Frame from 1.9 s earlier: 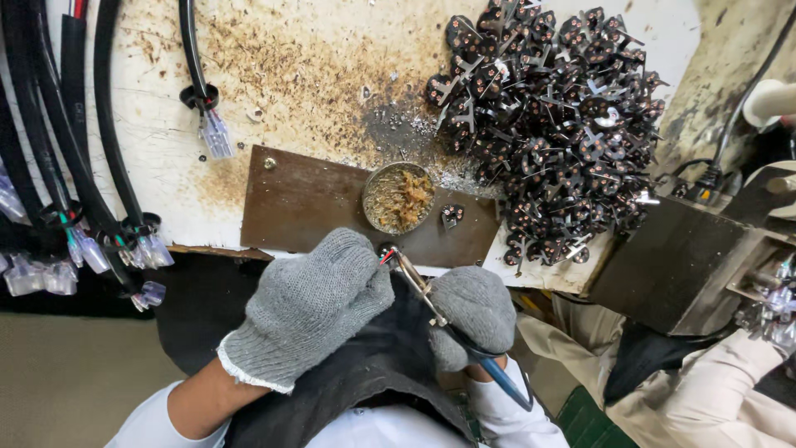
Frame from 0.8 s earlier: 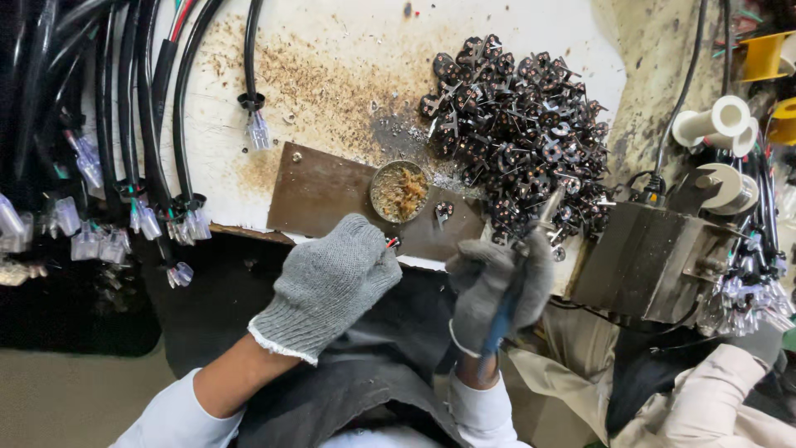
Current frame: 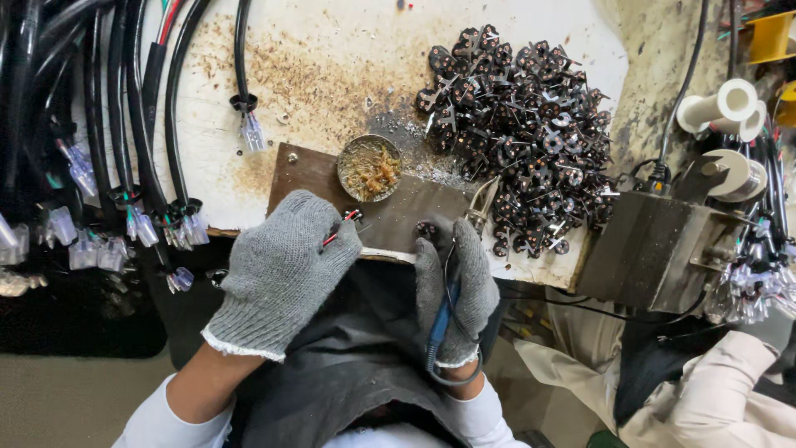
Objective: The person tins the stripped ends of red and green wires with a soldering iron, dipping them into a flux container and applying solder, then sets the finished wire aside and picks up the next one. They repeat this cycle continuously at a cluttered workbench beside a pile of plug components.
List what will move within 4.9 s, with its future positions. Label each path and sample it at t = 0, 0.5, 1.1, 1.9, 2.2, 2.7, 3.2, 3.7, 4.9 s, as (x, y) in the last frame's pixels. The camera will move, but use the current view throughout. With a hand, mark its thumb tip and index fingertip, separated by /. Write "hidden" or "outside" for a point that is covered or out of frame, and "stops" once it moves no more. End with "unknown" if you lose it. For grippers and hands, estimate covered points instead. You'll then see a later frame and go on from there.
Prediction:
blue-handled soldering iron: (453, 280) (478, 268) (480, 212) (451, 253) (432, 261) (445, 253) (442, 271) (473, 262) (515, 314)
round flux tin: (369, 168) (371, 170) (399, 182) stops
black cable with colored wires: (332, 236) (332, 226) (343, 228) (317, 245) (319, 239) (539, 144) hidden hidden hidden
black cable with colored wires: (240, 50) (240, 50) (240, 50) (240, 50) (240, 50) (240, 50) outside outside (384, 304)
round black plug component: (353, 217) (356, 215) (363, 220) (342, 230) (336, 234) (644, 76) hidden hidden hidden
round black plug component: (427, 231) (389, 227) stops
left hand: (350, 230)/(331, 231) (350, 225)/(328, 155) (357, 231)/(358, 179) (335, 244)/(320, 230) (329, 244)/(308, 243) (408, 116)/(412, 97) outside outside (386, 326)/(386, 312)
right hand: (425, 247)/(455, 226) (456, 227)/(480, 208) (467, 188)/(476, 165) (436, 234)/(448, 218) (430, 251)/(428, 229) (425, 238)/(433, 223) (423, 225)/(452, 207) (467, 248)/(496, 223) (467, 298)/(532, 276)

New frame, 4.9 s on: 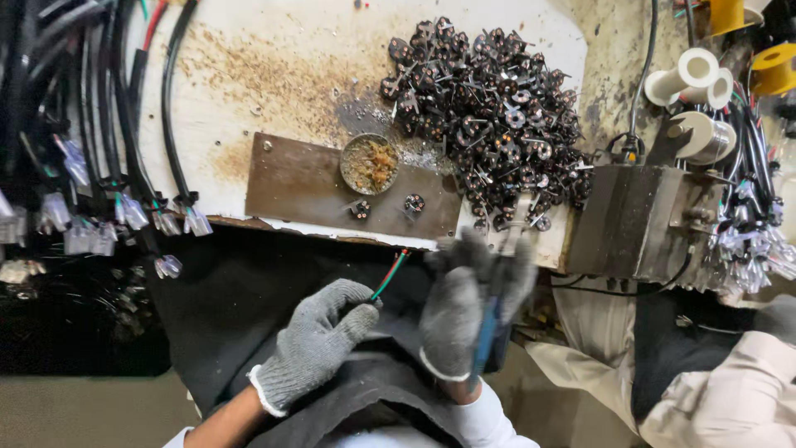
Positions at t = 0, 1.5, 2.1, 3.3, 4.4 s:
blue-handled soldering iron: (500, 289) (435, 285) (429, 319) (444, 263) (445, 299)
black cable with colored wires: (376, 295) (361, 322) (355, 285) (328, 233) (338, 269)
left hand: (377, 314)/(379, 303) (365, 324)/(365, 306) (357, 282)/(354, 278) (357, 208)/(348, 206) (352, 248)/(342, 230)
right hand: (452, 277)/(513, 250) (382, 303)/(418, 252) (379, 313)/(413, 277) (407, 249)/(437, 235) (414, 295)/(417, 274)

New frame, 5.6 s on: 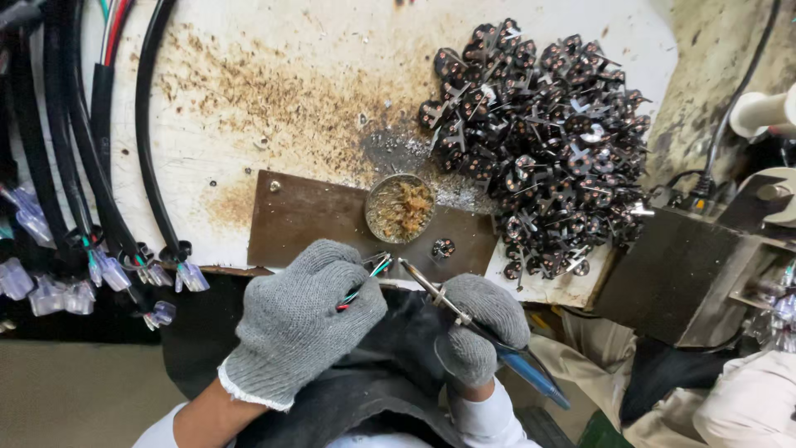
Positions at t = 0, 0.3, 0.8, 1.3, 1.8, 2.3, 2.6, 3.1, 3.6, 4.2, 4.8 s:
blue-handled soldering iron: (483, 332) (469, 339) (449, 347) (468, 329) (515, 298) (489, 296) (475, 357) (422, 337) (497, 305) (469, 298) (417, 297)
black cable with colored wires: (353, 294) (354, 297) (353, 296) (352, 292) (352, 288) (352, 288) (353, 285) (367, 294) (375, 279) (343, 231) (358, 285)
round black plug component: (381, 261) (381, 261) (381, 261) (381, 261) (382, 264) (382, 262) (382, 261) (390, 277) (394, 278) (380, 252) (400, 288)
left hand: (373, 286)/(361, 280) (374, 285)/(361, 280) (376, 288)/(361, 281) (377, 283)/(362, 276) (379, 282)/(362, 277) (378, 285)/(361, 278) (376, 278)/(360, 273) (367, 321)/(371, 297) (382, 287)/(376, 281) (374, 232)/(358, 233) (379, 284)/(372, 275)
right hand: (441, 328)/(441, 298) (428, 325)/(434, 295) (412, 360)/(428, 308) (431, 320)/(431, 292) (515, 280)/(528, 264) (478, 275)/(502, 258) (456, 348)/(507, 320) (391, 312)/(398, 302) (473, 279)/(506, 262) (447, 272)/(471, 265) (373, 282)/(402, 272)

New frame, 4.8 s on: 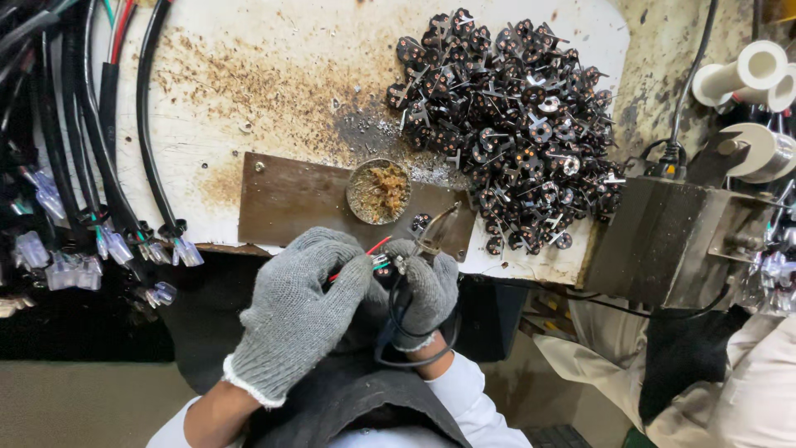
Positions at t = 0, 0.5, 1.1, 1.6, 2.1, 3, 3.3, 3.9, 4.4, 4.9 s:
blue-handled soldering iron: (405, 280) (396, 289) (415, 278) (404, 281) (400, 290) (431, 298) (469, 307) (446, 316) (454, 329) (457, 322)
black cable with colored wires: (346, 268) (345, 243) (346, 251) (340, 242) (337, 251) (346, 257) (348, 260) (355, 257) (366, 253) (366, 253)
round black plug component: (384, 265) (374, 244) (365, 242) (361, 237) (360, 229) (368, 246) (366, 247) (368, 245) stops
left hand: (362, 260)/(356, 253) (353, 243)/(356, 247) (351, 254)/(356, 253) (348, 244)/(344, 241) (354, 248)/(344, 240) (360, 254)/(350, 248) (359, 260)/(352, 252) (364, 261)/(353, 254) (371, 267)/(357, 265) (369, 264)/(358, 259)
right hand: (363, 269)/(389, 256) (366, 263)/(390, 252) (374, 251)/(389, 240) (362, 257)/(387, 242) (373, 258)/(404, 252) (406, 279)/(431, 254) (437, 308)/(477, 261) (412, 305)/(420, 275) (415, 318)/(414, 294) (423, 317)/(419, 286)

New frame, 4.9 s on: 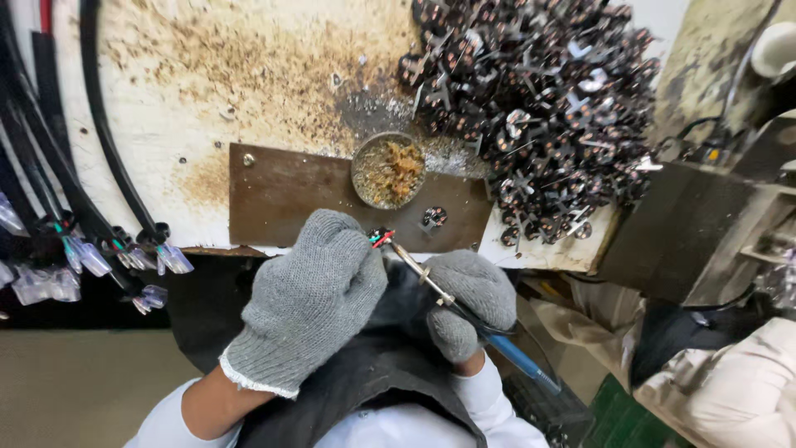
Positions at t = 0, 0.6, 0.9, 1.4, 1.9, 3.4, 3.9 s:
blue-handled soldering iron: (470, 317) (502, 277) (499, 278) (494, 291) (494, 292) (454, 300) (542, 338)
left hand: (376, 257)/(364, 253) (379, 258)/(368, 252) (380, 257)/(367, 250) (378, 255)/(364, 257) (380, 262)/(367, 256) (374, 248)/(360, 248) (379, 238)/(365, 239)
right hand: (435, 314)/(428, 275) (466, 279)/(451, 249) (466, 281)/(455, 250) (457, 287)/(449, 263) (454, 287)/(448, 266) (418, 290)/(419, 260) (507, 296)/(503, 263)

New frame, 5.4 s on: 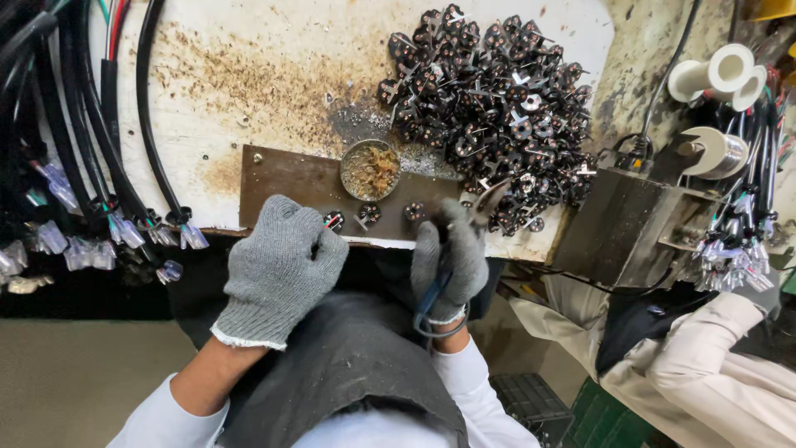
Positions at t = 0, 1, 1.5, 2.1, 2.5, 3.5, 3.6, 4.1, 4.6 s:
blue-handled soldering iron: (450, 259) (402, 255) (407, 250) (413, 241) (413, 251) (442, 300) (430, 300) (425, 303) (444, 284)
black cable with colored wires: (320, 236) (318, 238) (316, 231) (352, 271) outside hidden hidden hidden hidden
black cable with colored wires: (143, 100) (143, 100) (143, 100) (143, 100) (205, 163) (346, 307) (338, 291) (359, 295) (374, 283)
round black plug component: (333, 221) (341, 217) (337, 210) (446, 296) hidden hidden hidden hidden hidden
round black plug component: (414, 213) hidden hidden (398, 208) stops
left hand: (327, 230)/(318, 233) (334, 223)/(318, 225) (330, 218)/(315, 222) (309, 254)/(334, 237) outside (344, 298)/(348, 258) (349, 297)/(348, 264) (370, 302)/(363, 275) (367, 291)/(365, 281)
right hand: (424, 228)/(448, 222) (399, 219)/(401, 204) (399, 219)/(399, 206) (394, 228)/(401, 207) (399, 223)/(404, 209) (398, 287)/(435, 258) (409, 279)/(450, 258) (402, 282)/(446, 269) (392, 284)/(440, 246)

